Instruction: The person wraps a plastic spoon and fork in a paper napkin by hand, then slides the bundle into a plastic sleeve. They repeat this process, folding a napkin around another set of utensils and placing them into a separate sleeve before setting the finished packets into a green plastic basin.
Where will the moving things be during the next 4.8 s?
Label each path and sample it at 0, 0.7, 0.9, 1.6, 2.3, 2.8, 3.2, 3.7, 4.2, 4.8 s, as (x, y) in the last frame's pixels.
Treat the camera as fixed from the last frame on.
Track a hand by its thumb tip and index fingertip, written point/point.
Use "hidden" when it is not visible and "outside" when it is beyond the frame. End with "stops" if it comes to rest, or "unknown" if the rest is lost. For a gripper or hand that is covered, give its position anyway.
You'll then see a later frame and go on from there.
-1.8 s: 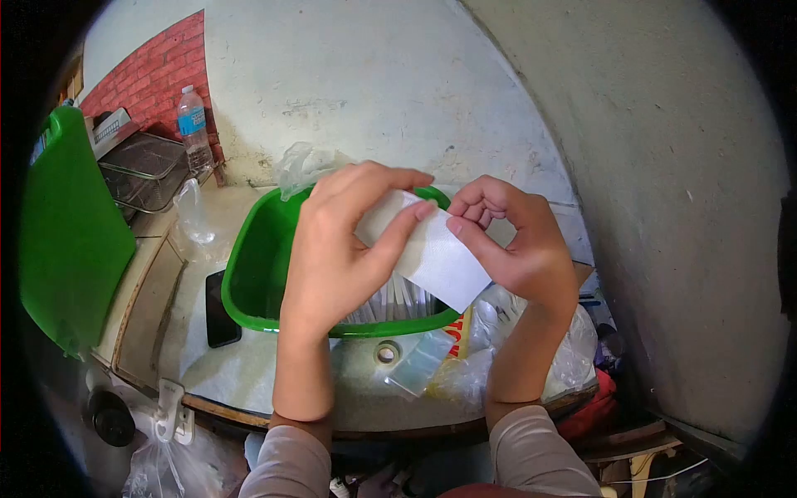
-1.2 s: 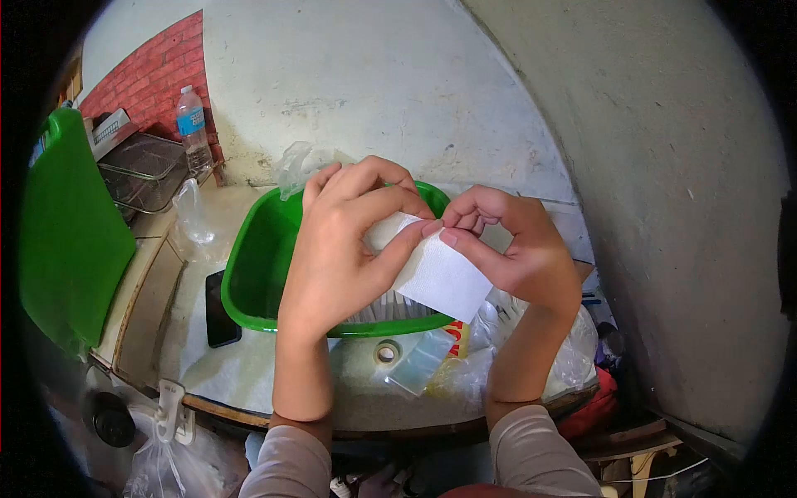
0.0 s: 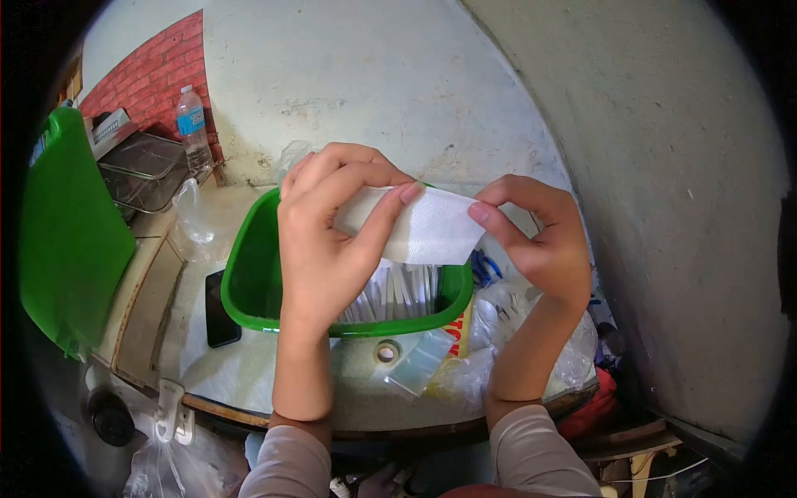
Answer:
white paper napkin: (417, 225) (448, 216) (454, 219) (452, 215) (450, 211) (451, 207) (456, 201) (465, 204) (454, 196) (411, 302)
left hand: (396, 193)/(393, 184) (393, 187)/(386, 179) (396, 185)/(377, 184) (396, 173)/(390, 197) (411, 191)/(413, 200) (377, 165)/(427, 161) (388, 150)/(453, 149) (415, 173)/(464, 167) (410, 168)/(454, 164) (345, 286)/(391, 258)
right hand: (473, 213)/(481, 210) (511, 187)/(517, 187) (518, 186)/(525, 184) (524, 171)/(525, 180) (522, 164)/(522, 173) (522, 161)/(523, 168) (523, 159)/(520, 161) (523, 159)/(526, 162) (508, 187)/(507, 168) (542, 208)/(552, 188)

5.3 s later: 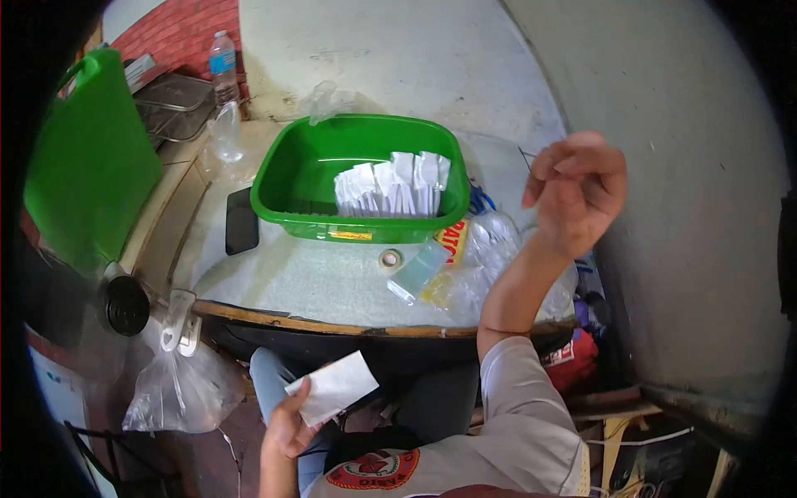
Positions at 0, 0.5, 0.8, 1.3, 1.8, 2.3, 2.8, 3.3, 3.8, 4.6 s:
white paper napkin: (334, 387) (350, 401) (352, 411) (347, 406) (369, 372) (380, 381) (387, 378) (383, 394) (389, 378) (383, 369)
white plastic spoon: hidden hidden (484, 236) (552, 234) (374, 397) (376, 394) (380, 394) (386, 400) (400, 401) (400, 401)
left hand: (303, 379)/(323, 374) (322, 392)/(343, 389) (324, 405)/(346, 402) (320, 399)/(342, 396) (335, 371)/(365, 363) (345, 377)/(377, 361) (335, 406)/(349, 358) (342, 409)/(366, 409) (372, 398)/(375, 385) (379, 381)/(375, 369)
right hand: (554, 177)/(567, 162) (501, 235)/(500, 232) (484, 241)/(497, 239) (547, 233)/(549, 227) (387, 412)/(379, 406) (381, 405)/(381, 382) (392, 401)/(388, 388) (396, 409)/(389, 397) (392, 401)/(389, 385) (388, 399)/(386, 380)

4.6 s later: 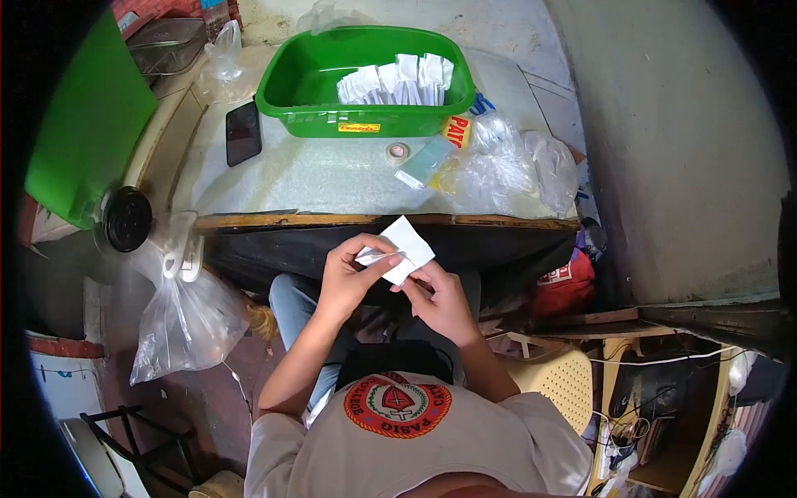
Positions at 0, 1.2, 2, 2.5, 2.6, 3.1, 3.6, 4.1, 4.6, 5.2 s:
white paper napkin: (398, 249) (394, 244) (392, 250) (392, 250) (392, 251) (397, 255) (396, 255) (387, 252) (338, 278) (335, 288)
white plastic spoon: (417, 283) hidden (416, 289) (416, 289) (416, 289) hidden hidden hidden (360, 306) (355, 316)
left hand: (395, 261)/(391, 249) (378, 250)/(396, 242) (369, 243)/(385, 237) (367, 243)/(381, 235) (366, 244)/(380, 234) (374, 250)/(387, 240) (380, 251)/(395, 239) (362, 246)/(379, 239) (319, 273)/(330, 263) (316, 282)/(327, 276)
right hand: (405, 282)/(402, 262) (401, 266)/(400, 257) (398, 272)/(395, 261) (396, 273)/(395, 259) (395, 271)/(393, 257) (396, 267)/(395, 249) (390, 268)/(388, 258) (395, 266)/(390, 259) (563, 161)/(564, 160) (550, 160)/(552, 162)

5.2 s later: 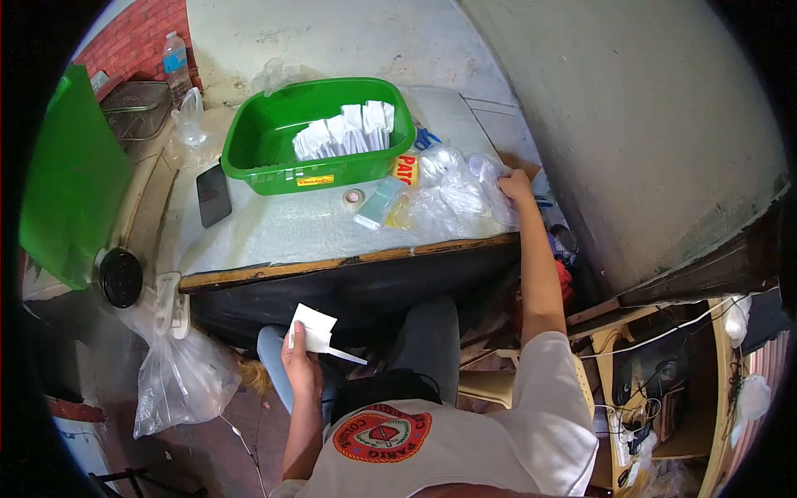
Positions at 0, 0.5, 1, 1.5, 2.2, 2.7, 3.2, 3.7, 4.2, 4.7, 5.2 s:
white paper napkin: (313, 329) (310, 329) (315, 327) (298, 319) (316, 288) (319, 284) (320, 287) (325, 294) (325, 289) (318, 298) (314, 304)
white plastic spoon: (335, 352) (331, 353) (335, 352) (321, 343) (341, 327) (342, 319) (343, 320) (344, 321) (344, 321) (343, 330) (345, 332)
white plastic fork: hidden hidden (501, 170) (517, 168) (332, 310) (337, 314) (333, 319) (336, 321) (342, 316) (342, 325) (340, 326)
left hand: (295, 325)/(304, 319) (291, 326)/(301, 320) (297, 323)/(307, 319) (279, 316)/(287, 310) (295, 292)/(308, 281) (294, 289)/(307, 279) (295, 291)/(307, 281) (302, 292)/(316, 283) (326, 314)/(320, 283) (319, 311)/(319, 266) (309, 301)/(322, 265)
right hand: (498, 179)/(501, 179) (499, 172)/(498, 168) (500, 176)/(501, 166) (524, 170)/(526, 167) (355, 324)/(347, 309) (361, 324)/(351, 312) (356, 335)/(340, 313) (360, 334)/(342, 315) (363, 329)/(349, 313) (362, 336)/(343, 325) (356, 332)/(338, 322)

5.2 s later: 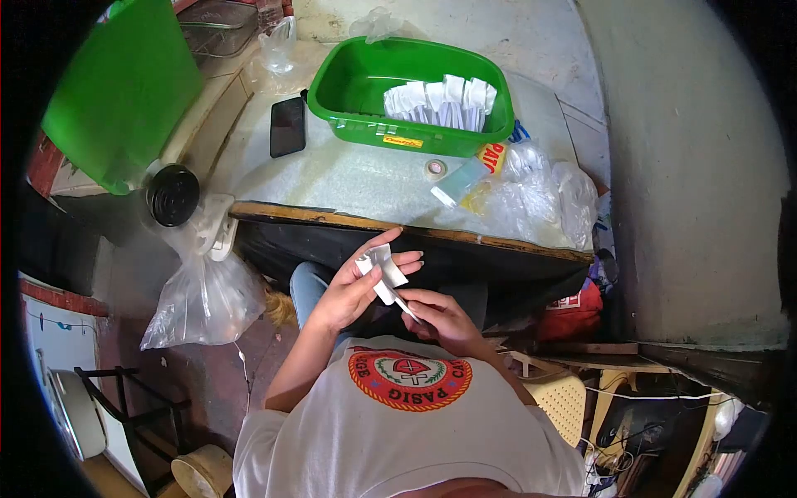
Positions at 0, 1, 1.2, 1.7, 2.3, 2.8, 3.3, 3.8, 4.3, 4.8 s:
white paper napkin: (381, 270) (384, 254) (389, 249) (386, 253) (388, 267) (389, 271) (379, 259) (383, 260) (408, 281) (407, 279)
white plastic fork: (398, 298) (395, 280) (397, 274) (397, 279) (403, 296) (406, 312) (400, 293) (403, 307) (387, 320) (375, 329)
left hand: (380, 269)/(397, 232) (388, 266)/(389, 222) (380, 256)/(378, 223) (390, 267)/(387, 224) (385, 256)/(406, 231) (404, 271)/(425, 262) (403, 241)/(418, 234) (405, 249)/(422, 254) (416, 289)/(428, 278) (405, 290)/(421, 287)
right hand: (410, 306)/(393, 290) (407, 299)/(406, 281) (406, 293)/(406, 271) (406, 293)/(404, 279) (404, 298)/(391, 307) (411, 303)/(395, 326) (405, 296)/(392, 306) (407, 301)/(399, 302) (416, 292)/(421, 277) (427, 266)/(433, 258)

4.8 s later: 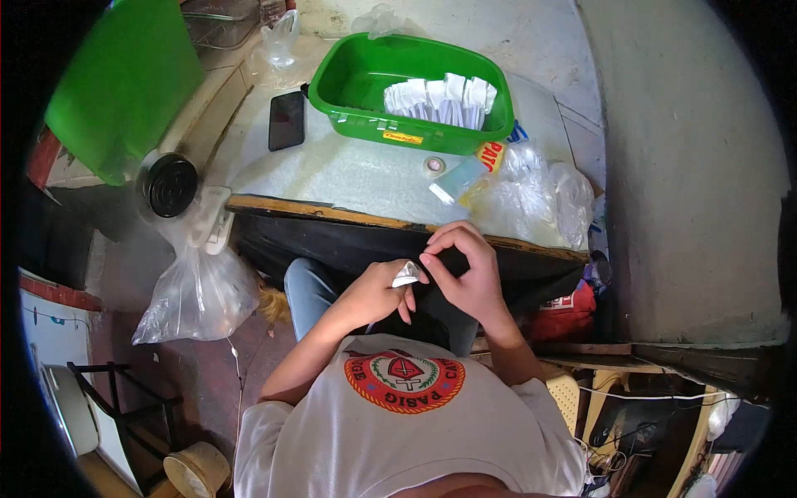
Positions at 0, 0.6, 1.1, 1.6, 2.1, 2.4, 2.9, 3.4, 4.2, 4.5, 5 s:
white paper napkin: (406, 275) (399, 295) (403, 293) (419, 262) (422, 268) (419, 274) (423, 260) (426, 259) (436, 269) (448, 270) (450, 273)
white plastic fork: (372, 325) (361, 332) (389, 311) (377, 267) (388, 280) (395, 288) (406, 300) (408, 300) hidden hidden (418, 283)
left hand: (404, 286)/(420, 283) (402, 306)/(416, 308) (399, 329)/(410, 288) (410, 292)/(414, 269) (413, 279)/(420, 258) (419, 280)/(422, 261) (418, 269)/(427, 259) (418, 269)/(425, 260) (419, 277)/(424, 274) (421, 278)/(425, 269) (431, 291)/(431, 266)
right hand: (427, 261)/(433, 253) (423, 306)/(405, 282) (438, 296)/(424, 279) (445, 272)/(439, 255) (440, 279)/(432, 263) (438, 279)/(432, 264) (422, 269)/(413, 236) (423, 258)/(411, 249) (427, 270)/(421, 259) (443, 266)/(434, 258) (442, 272)/(438, 262)

